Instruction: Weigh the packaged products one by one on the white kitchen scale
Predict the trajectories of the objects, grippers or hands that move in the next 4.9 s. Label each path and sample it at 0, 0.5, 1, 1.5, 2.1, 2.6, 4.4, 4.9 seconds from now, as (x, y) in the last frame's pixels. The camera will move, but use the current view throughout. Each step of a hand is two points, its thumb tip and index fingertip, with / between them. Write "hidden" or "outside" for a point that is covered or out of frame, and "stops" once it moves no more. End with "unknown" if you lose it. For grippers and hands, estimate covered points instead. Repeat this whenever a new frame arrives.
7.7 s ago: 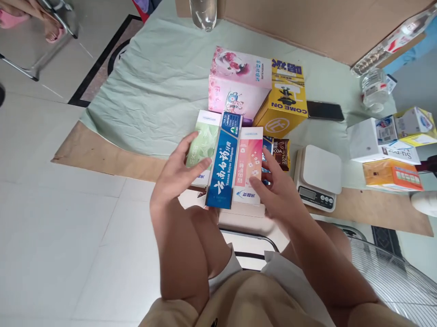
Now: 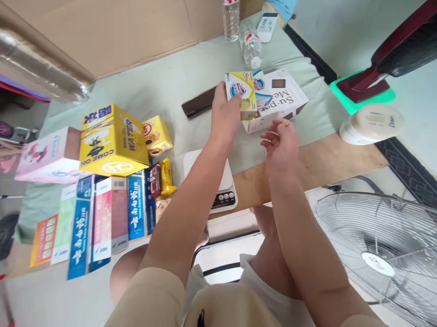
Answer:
yellow Safeguard soap box: (241, 93) (193, 178) (196, 180) (207, 180) (174, 156) (175, 161) (179, 158) (179, 158)
white and blue Safeguard soap box: (260, 88) (260, 88) (260, 88) (260, 88) (260, 88) (260, 88) (205, 174) (201, 175)
left hand: (234, 99)/(239, 85) (193, 181)/(187, 162) (189, 197)/(183, 176) (187, 194)/(193, 174) (130, 214)/(137, 194) (128, 204)/(142, 187) (201, 187)/(188, 161) (193, 197)/(194, 180)
right hand: (278, 122)/(271, 123) (202, 172)/(196, 168) (220, 166)/(218, 154) (215, 195)/(213, 170) (180, 178)/(168, 153) (178, 178)/(176, 158) (219, 176)/(216, 171) (212, 177)/(211, 171)

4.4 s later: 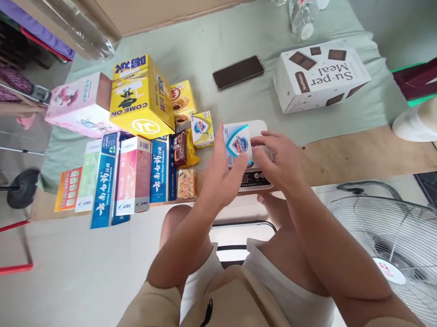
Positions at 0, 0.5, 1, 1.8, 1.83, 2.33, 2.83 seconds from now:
white and blue Safeguard soap box: (238, 144) (233, 143) (191, 127) (195, 124) stops
left hand: (242, 151)/(226, 124) (231, 161)/(228, 146) (192, 148)/(190, 126) (193, 146)/(184, 128) (193, 146)/(184, 127) (180, 157)/(179, 131) (308, 73)/(296, 75)
right hand: (254, 147)/(248, 143) (246, 147)/(244, 142) (203, 144)/(202, 127) (213, 141)/(207, 119) (213, 141)/(207, 119) (232, 125)/(233, 108) (340, 95)/(364, 77)

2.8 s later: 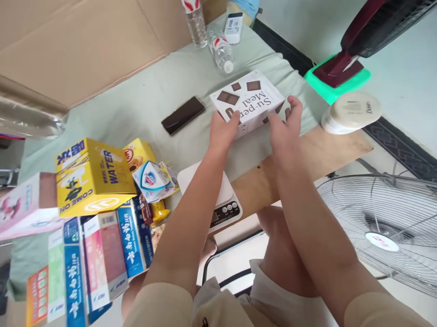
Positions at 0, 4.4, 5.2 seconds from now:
white Su-per Meal box: (249, 103) (35, 277) (35, 277)
cream Dove jar: (351, 113) (312, 138) (181, 207)
left hand: (238, 110)/(230, 111) (291, 163)/(286, 141) (181, 244)/(172, 203)
right hand: (272, 117)/(284, 97) (287, 167)/(319, 115) (209, 205)/(211, 173)

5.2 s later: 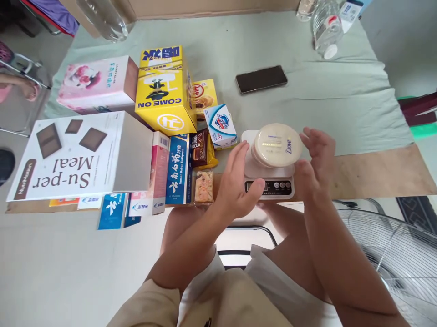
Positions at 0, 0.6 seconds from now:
right hand: (299, 159)/(309, 132) (269, 171)/(295, 134)

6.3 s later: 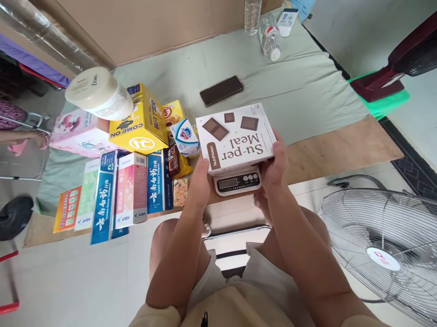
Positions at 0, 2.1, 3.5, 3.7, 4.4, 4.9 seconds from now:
white and blue Safeguard soap box: (185, 136) (185, 136) (183, 137) (191, 138) (230, 149) (227, 149)
white Su-per Meal box: (236, 139) (374, 124) (375, 132) stops
left hand: (205, 156)/(214, 148) (371, 133)/(344, 136) (179, 164)/(180, 145) (191, 172)/(191, 148) (219, 174)/(218, 167) unknown
right hand: (275, 141)/(264, 132) (424, 153)/outside (188, 161)/(185, 149) (199, 162)/(195, 151) (251, 153)/(252, 147) (241, 156)/(245, 144)

